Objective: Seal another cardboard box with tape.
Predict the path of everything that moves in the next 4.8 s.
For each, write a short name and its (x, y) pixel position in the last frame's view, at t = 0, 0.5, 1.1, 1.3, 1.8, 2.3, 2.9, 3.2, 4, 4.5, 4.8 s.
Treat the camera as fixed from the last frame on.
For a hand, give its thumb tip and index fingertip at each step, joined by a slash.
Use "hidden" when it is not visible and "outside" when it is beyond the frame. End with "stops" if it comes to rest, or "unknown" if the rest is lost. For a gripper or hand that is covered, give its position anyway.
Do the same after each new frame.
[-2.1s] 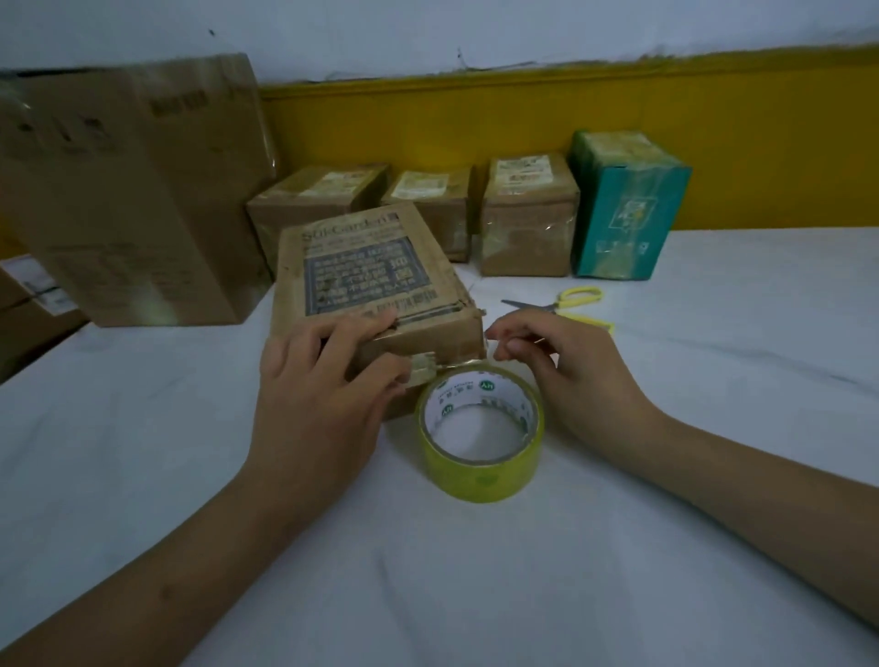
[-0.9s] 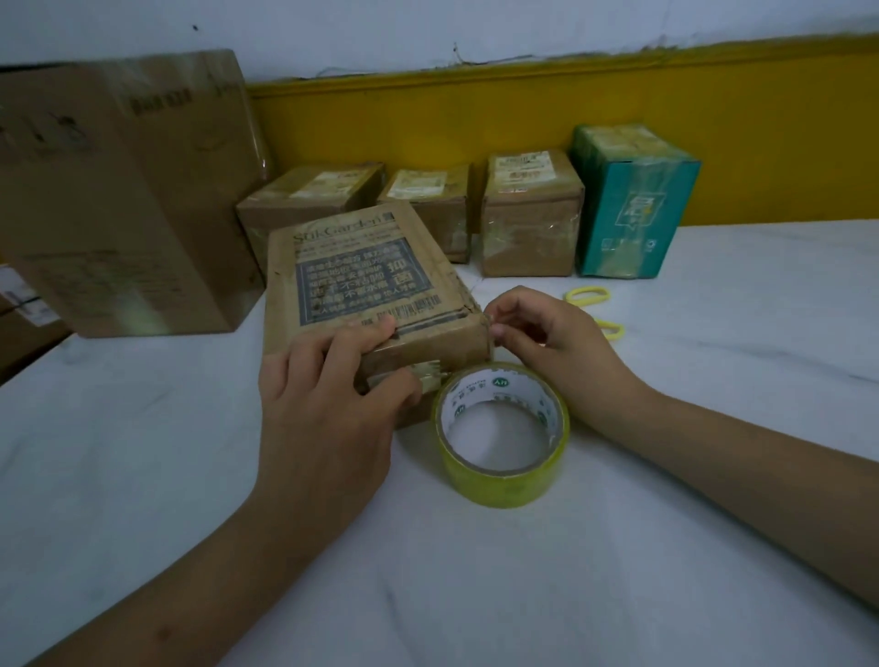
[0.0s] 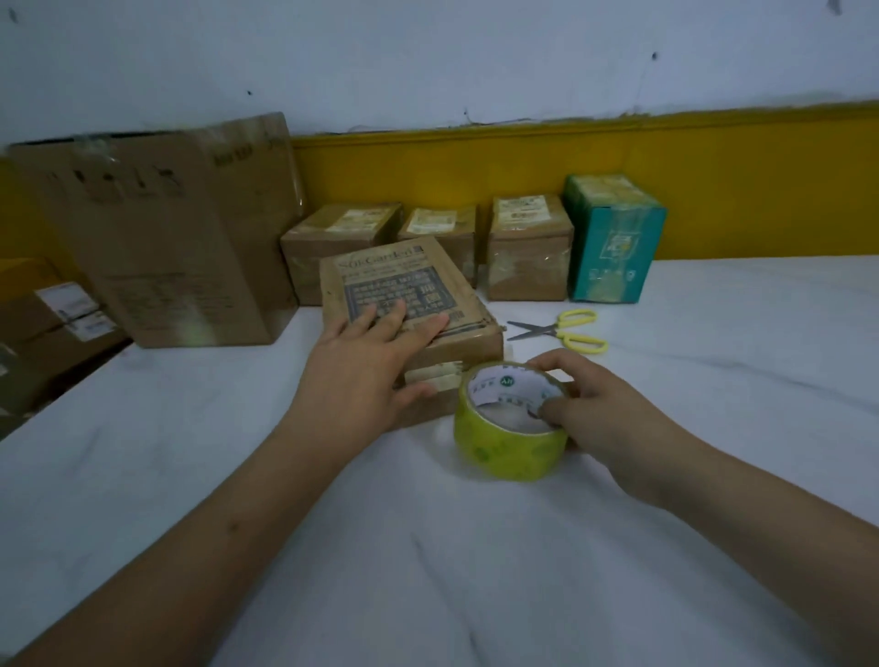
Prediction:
brown cardboard box with dark printed panel: (408, 323) (426, 327) (438, 326) (440, 330) (436, 328) (446, 331) (454, 324) stops
yellow-green roll of clear tape: (511, 419) (509, 413) (538, 408) (545, 392) (581, 375) (580, 417) (570, 452) (553, 468) (454, 500) (465, 457) (465, 457)
left hand: (439, 378)/(443, 306) (447, 399)/(476, 298) (399, 426)/(472, 302) (441, 424)/(492, 311) (503, 433)/(526, 307) (481, 419)/(540, 302) (492, 411)/(547, 299) (498, 410)/(553, 301) (510, 396)/(560, 296) (551, 406)/(558, 292) (546, 395)/(558, 291)
right hand: (539, 406)/(518, 377) (527, 412)/(516, 372) (549, 373)/(538, 375) (553, 371)/(547, 371) (600, 371)/(580, 356) (592, 415)/(577, 368) (573, 456)/(552, 404) (557, 477)/(530, 440) (466, 451)/(552, 395) (492, 439)/(527, 409) (547, 356)/(557, 339)

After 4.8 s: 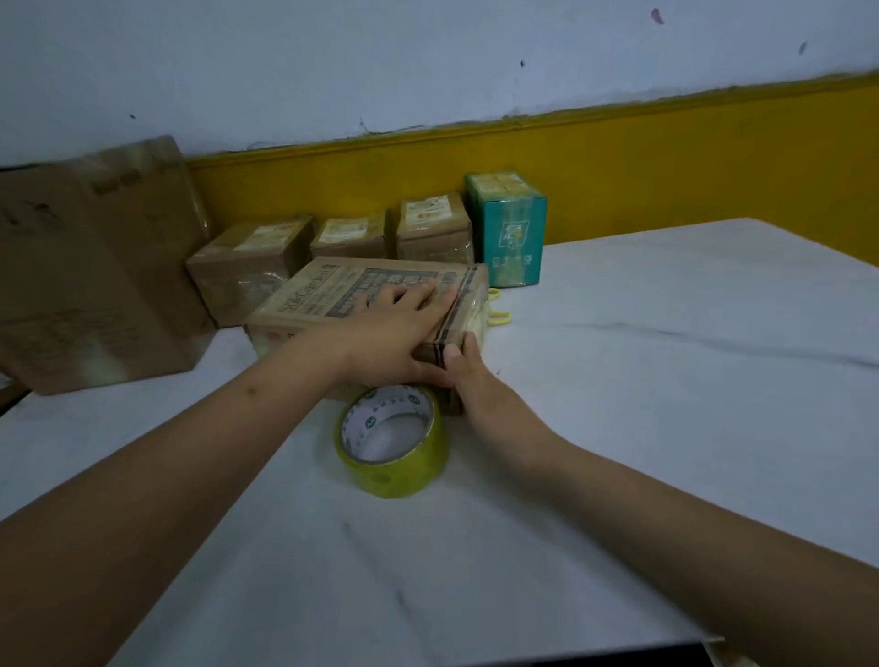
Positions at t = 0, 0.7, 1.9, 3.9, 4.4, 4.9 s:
brown cardboard box with dark printed panel: (371, 320) (360, 322) (343, 341) stops
yellow-green roll of clear tape: (391, 439) (391, 439) (384, 430) (237, 383) (228, 377) (132, 410)
yellow-handled scissors: (496, 307) (485, 301) (457, 247) hidden hidden (271, 475)
left hand: (454, 374)/(455, 280) (436, 376)/(449, 275) (418, 382)/(366, 388) (301, 407)/(298, 376) (278, 414)/(284, 385) (209, 406)/(200, 392)
right hand: (442, 338)/(460, 323) (505, 296)/(497, 292) (459, 260)/(486, 246) unknown

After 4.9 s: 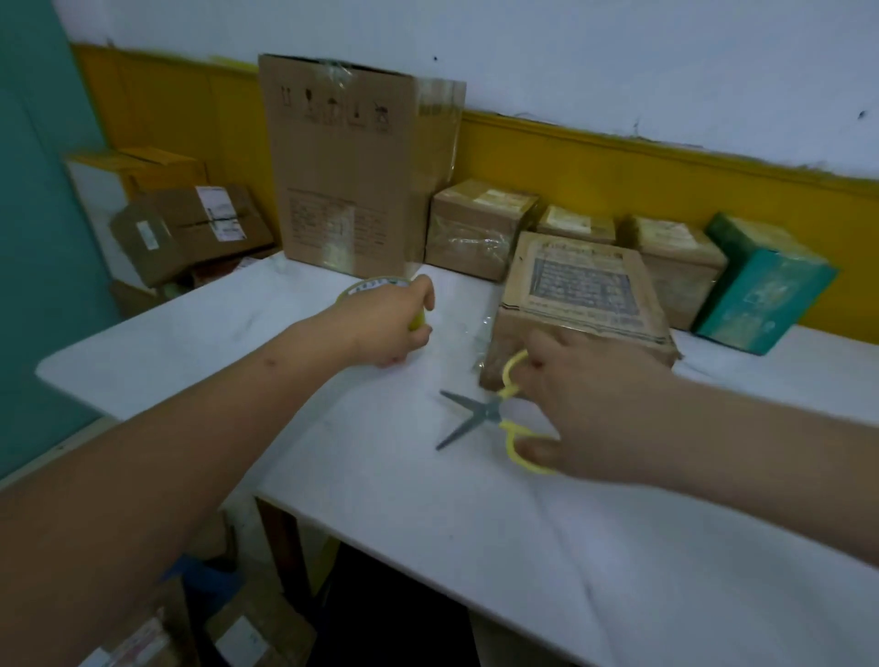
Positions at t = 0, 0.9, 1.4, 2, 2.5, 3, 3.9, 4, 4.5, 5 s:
brown cardboard box with dark printed panel: (580, 305) (580, 305) (580, 305) (580, 305) (580, 305) (590, 321) (584, 315) (579, 313) (618, 307) (700, 223)
yellow-green roll of clear tape: (382, 300) (400, 312) (267, 440) (260, 587) (283, 561) stops
yellow-handled scissors: (497, 411) (440, 418) stops
left hand: (430, 325)/(427, 310) (429, 291)/(425, 281) (325, 388)/(335, 375) (310, 473)/(254, 408) (341, 380)/(310, 312) (552, 364)/(568, 287) (551, 359)/(552, 336) (550, 358)/(571, 342) (583, 340)/(535, 217) (650, 280)/(614, 143)
right hand: (501, 426)/(511, 374) (491, 350)/(488, 364) (315, 343)/(336, 365) (291, 451)/(320, 445) (406, 358)/(410, 348) (610, 376)/(614, 307) (598, 386)/(649, 320) (598, 377)/(625, 327) (679, 325)/(670, 292) (815, 245)/(836, 103)

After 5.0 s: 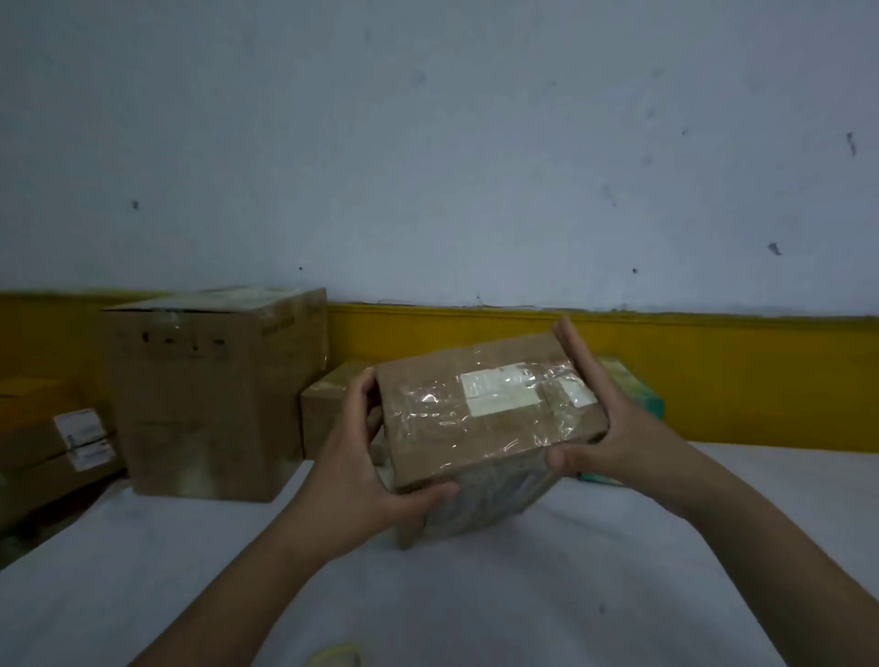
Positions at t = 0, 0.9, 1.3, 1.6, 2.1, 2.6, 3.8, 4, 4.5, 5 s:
brown cardboard box with dark printed panel: (483, 433) (480, 429) (485, 559) (485, 559) (485, 559) (485, 559) (485, 559) (485, 559) (504, 533) (501, 528)
yellow-green roll of clear tape: outside outside outside outside outside outside outside outside outside (582, 651)
left hand: (459, 495)/(403, 365) (442, 506)/(411, 374) (349, 642)/(353, 538) outside outside outside outside/(467, 523) (472, 599)/(403, 470) (477, 582)/(457, 500) (469, 583)/(455, 500)
right hand: (552, 466)/(558, 314) (516, 502)/(539, 351) outside/(556, 531) outside/(309, 666) outside outside (567, 625)/(572, 628) (604, 605)/(619, 618) (557, 522)/(574, 534) (548, 521)/(553, 525)

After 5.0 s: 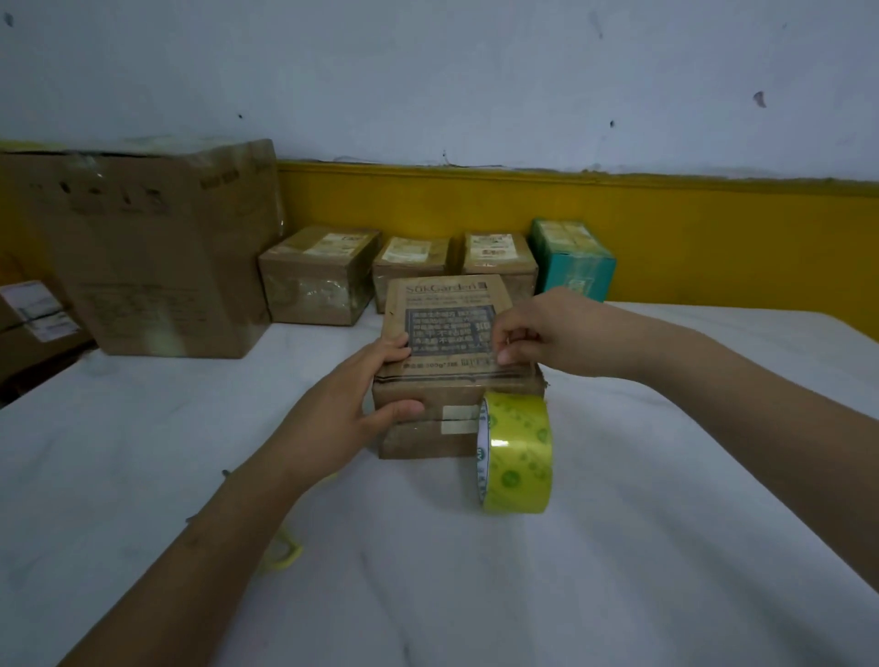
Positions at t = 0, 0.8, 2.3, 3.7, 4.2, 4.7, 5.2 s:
brown cardboard box with dark printed panel: (450, 363) (449, 360) (465, 280) (473, 369) (473, 385) (476, 389) (466, 380)
yellow-green roll of clear tape: (514, 452) (521, 417) (567, 219) (506, 269) (500, 282) (512, 283) (619, 375)
left hand: (421, 405)/(412, 345) (424, 365)/(419, 329) (508, 223)/(517, 164) (415, 273)/(422, 309) (421, 272)/(398, 252) (445, 303)/(448, 281) (448, 309)/(451, 285)
right hand: (495, 358)/(498, 361) (524, 335)/(489, 340) (538, 197)/(575, 208) (518, 261)/(520, 259) (507, 295)/(515, 265) (526, 274)/(523, 243) (640, 355)/(602, 320)

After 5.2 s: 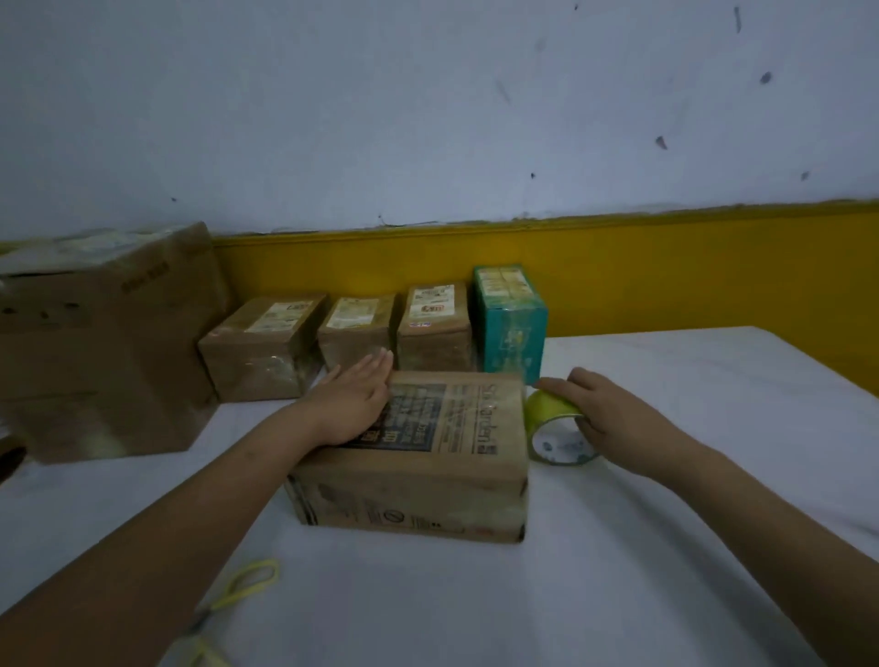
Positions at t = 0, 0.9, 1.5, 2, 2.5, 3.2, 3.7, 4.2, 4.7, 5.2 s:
brown cardboard box with dark printed panel: (412, 451) (412, 448) (421, 405) (352, 421) (336, 409) (358, 412) (377, 456) (373, 451) (365, 450) (384, 405)
yellow-green roll of clear tape: (560, 426) (561, 425) (470, 239) (313, 236) (428, 357) (359, 292) (381, 356) (521, 418) (511, 414) (485, 302)
left hand: (388, 380)/(391, 352) (535, 385)/(506, 385) (420, 254)/(443, 272) (291, 285)/(309, 279) (293, 266)/(321, 272) (276, 313)/(293, 345) (313, 366)/(322, 387) (371, 371)/(373, 345) (488, 379)/(454, 387) (400, 264)/(411, 290)
right hand: (576, 405)/(537, 374) (565, 423)/(573, 398) (474, 248)/(476, 247) (330, 248)/(335, 252) (444, 340)/(431, 311) (369, 302)/(367, 272) (398, 347)/(397, 328) (534, 406)/(502, 377) (501, 407)/(497, 339) (469, 321)/(475, 300)

